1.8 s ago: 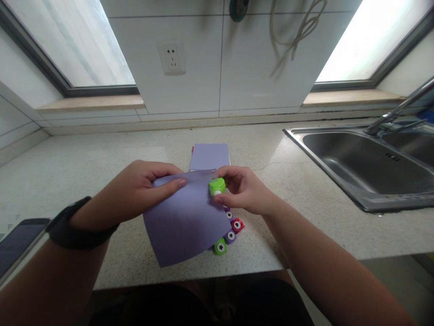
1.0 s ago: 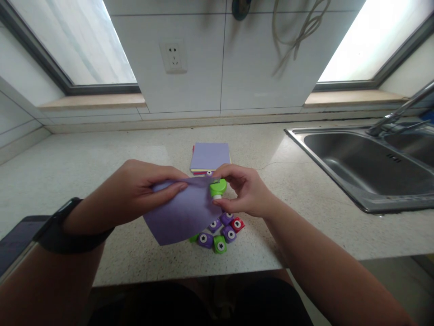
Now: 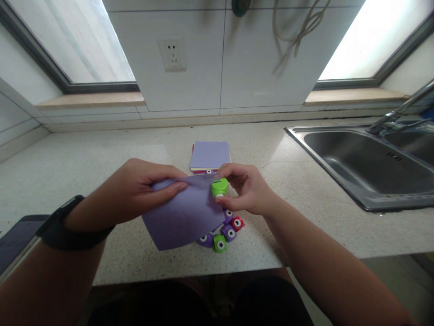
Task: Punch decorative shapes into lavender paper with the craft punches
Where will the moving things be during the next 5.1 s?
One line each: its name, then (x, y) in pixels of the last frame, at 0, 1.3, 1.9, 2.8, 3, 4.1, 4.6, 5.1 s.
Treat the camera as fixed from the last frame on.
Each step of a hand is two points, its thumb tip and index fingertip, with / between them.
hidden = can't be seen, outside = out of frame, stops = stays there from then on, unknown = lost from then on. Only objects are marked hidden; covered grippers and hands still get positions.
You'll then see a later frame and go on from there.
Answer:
lavender paper sheet with punched edge: (183, 212) (186, 212) (185, 212) (182, 221) (181, 223) (182, 216) (183, 215) (188, 211)
green craft punch: (220, 188) (221, 188) (219, 187) (224, 199) (223, 199) (224, 185) (231, 172) (235, 162)
left hand: (185, 188)/(194, 186) (187, 189)/(195, 187) (186, 186)/(193, 184) (188, 195)/(197, 196) (188, 196)/(197, 196) (187, 186)/(191, 185) (185, 177)/(186, 182) (186, 172)/(187, 179)
right hand: (215, 204)/(217, 184) (216, 204)/(216, 183) (214, 202)/(216, 182) (216, 217)/(228, 197) (215, 215)/(227, 197) (220, 201)/(221, 182) (228, 179)/(226, 169) (233, 163)/(232, 161)

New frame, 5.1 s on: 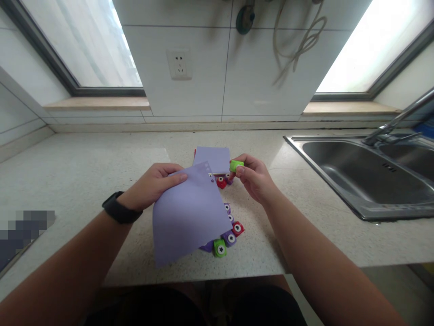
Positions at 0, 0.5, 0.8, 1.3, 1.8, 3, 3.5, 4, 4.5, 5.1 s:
lavender paper sheet with punched edge: (190, 214) (193, 197) (193, 197) (188, 187) (189, 187) (182, 177) stops
green craft punch: (237, 168) (233, 165) (230, 165) (226, 176) (223, 189) (204, 186) (209, 186) stops
left hand: (189, 176)/(190, 183) (186, 174)/(189, 175) (185, 173)/(188, 173) (180, 169)/(182, 168) (180, 168)/(183, 167) (171, 165)/(178, 162) stops
right hand: (235, 168)/(234, 166) (234, 160)/(235, 169) (229, 164)/(229, 167) (226, 170)/(225, 178) (220, 183)/(228, 194) (203, 182)/(206, 181) (219, 175)/(217, 174) (223, 187)/(220, 184) (224, 197)/(221, 197) (229, 206)/(225, 203)

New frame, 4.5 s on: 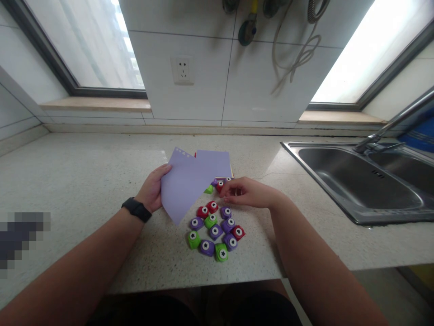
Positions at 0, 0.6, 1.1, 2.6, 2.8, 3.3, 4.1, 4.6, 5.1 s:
lavender paper sheet with punched edge: (184, 183) (184, 183) (184, 183) (185, 184) (185, 185) (188, 186) (190, 189) stops
purple craft punch: (226, 213) (224, 206) (225, 205) (224, 205) (224, 205) (225, 205) (225, 198) (229, 180) (231, 170)
right hand: (225, 201)/(222, 200) (230, 209)/(226, 207) (229, 212)/(221, 201) (240, 175)/(238, 172) (239, 174)/(237, 172) (225, 209)/(223, 201) (227, 205)/(231, 196) (229, 185)/(230, 174) (229, 176)/(233, 164)

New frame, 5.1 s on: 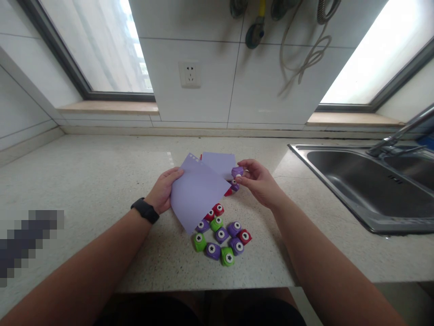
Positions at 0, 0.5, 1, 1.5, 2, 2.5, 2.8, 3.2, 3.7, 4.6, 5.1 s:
lavender paper sheet with punched edge: (197, 191) (201, 190) (211, 197) (211, 198) (211, 198) (210, 198) (209, 201) stops
purple craft punch: (237, 173) (241, 168) (238, 174) (238, 175) (239, 174) (234, 180) (232, 183) stops
left hand: (187, 172)/(188, 172) (190, 169)/(192, 170) (200, 182)/(202, 179) (200, 179)/(203, 179) (200, 179)/(201, 179) (201, 179)/(202, 180) (201, 181)/(202, 183) (202, 181)/(204, 182) stops
right hand: (236, 179)/(240, 166) (239, 176)/(242, 165) (238, 185)/(241, 168) (238, 186)/(239, 169) (239, 185)/(241, 167) (236, 190)/(235, 171) (235, 193)/(233, 175) (232, 197)/(232, 176) (229, 197)/(227, 178) (229, 193)/(229, 180) (230, 192)/(229, 180)

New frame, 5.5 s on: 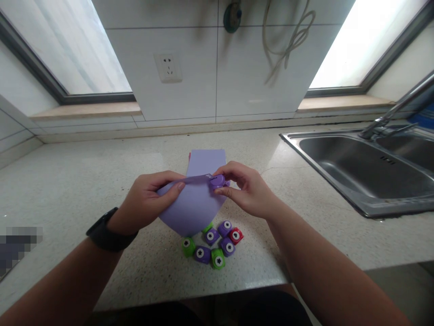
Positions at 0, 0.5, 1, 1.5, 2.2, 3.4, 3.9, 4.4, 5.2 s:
lavender paper sheet with punched edge: (191, 204) (190, 203) (190, 197) (187, 194) (183, 176) (184, 177) (185, 177) (184, 177) (174, 169)
purple craft punch: (217, 183) (216, 183) (228, 164) (224, 171) (216, 184) (220, 198) (220, 198) (217, 201) (227, 188)
left hand: (183, 185)/(190, 182) (182, 184)/(187, 182) (179, 176)/(181, 178) (174, 174)/(177, 175) (168, 171)/(169, 166) (169, 171)/(170, 166) (170, 172)/(170, 168) (170, 172)/(170, 167) (160, 168)/(161, 163)
right hand: (213, 192)/(212, 179) (214, 194)/(212, 177) (225, 172)/(227, 159) (222, 174)/(222, 163) (219, 183)/(220, 185) (218, 201)/(223, 199) (218, 201)/(222, 199) (219, 202)/(221, 201) (232, 193)/(234, 188)

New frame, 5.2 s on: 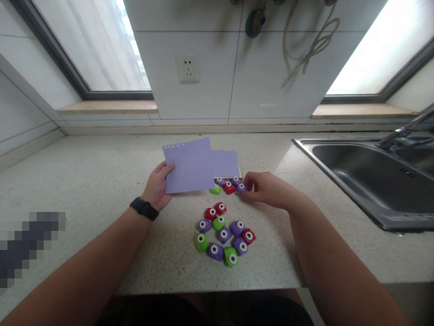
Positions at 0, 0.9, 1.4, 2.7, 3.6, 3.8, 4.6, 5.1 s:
lavender paper sheet with punched edge: (189, 167) (178, 161) (178, 161) (182, 164) stops
purple craft punch: (241, 189) (237, 185) (235, 182) stops
bunch of red, green and purple craft punches: (224, 235) (224, 235) (224, 235) (216, 238) (223, 226) stops
left hand: (176, 165)/(177, 161) (167, 161)/(165, 159) (167, 161)/(165, 159) (170, 162)/(171, 159) stops
right hand: (245, 195)/(247, 190) (227, 190)/(233, 191) (223, 201)/(209, 195) (216, 271)/(193, 243) (226, 198)/(215, 198) (237, 179)/(232, 185) (237, 189)/(245, 196) (228, 208)/(231, 207)

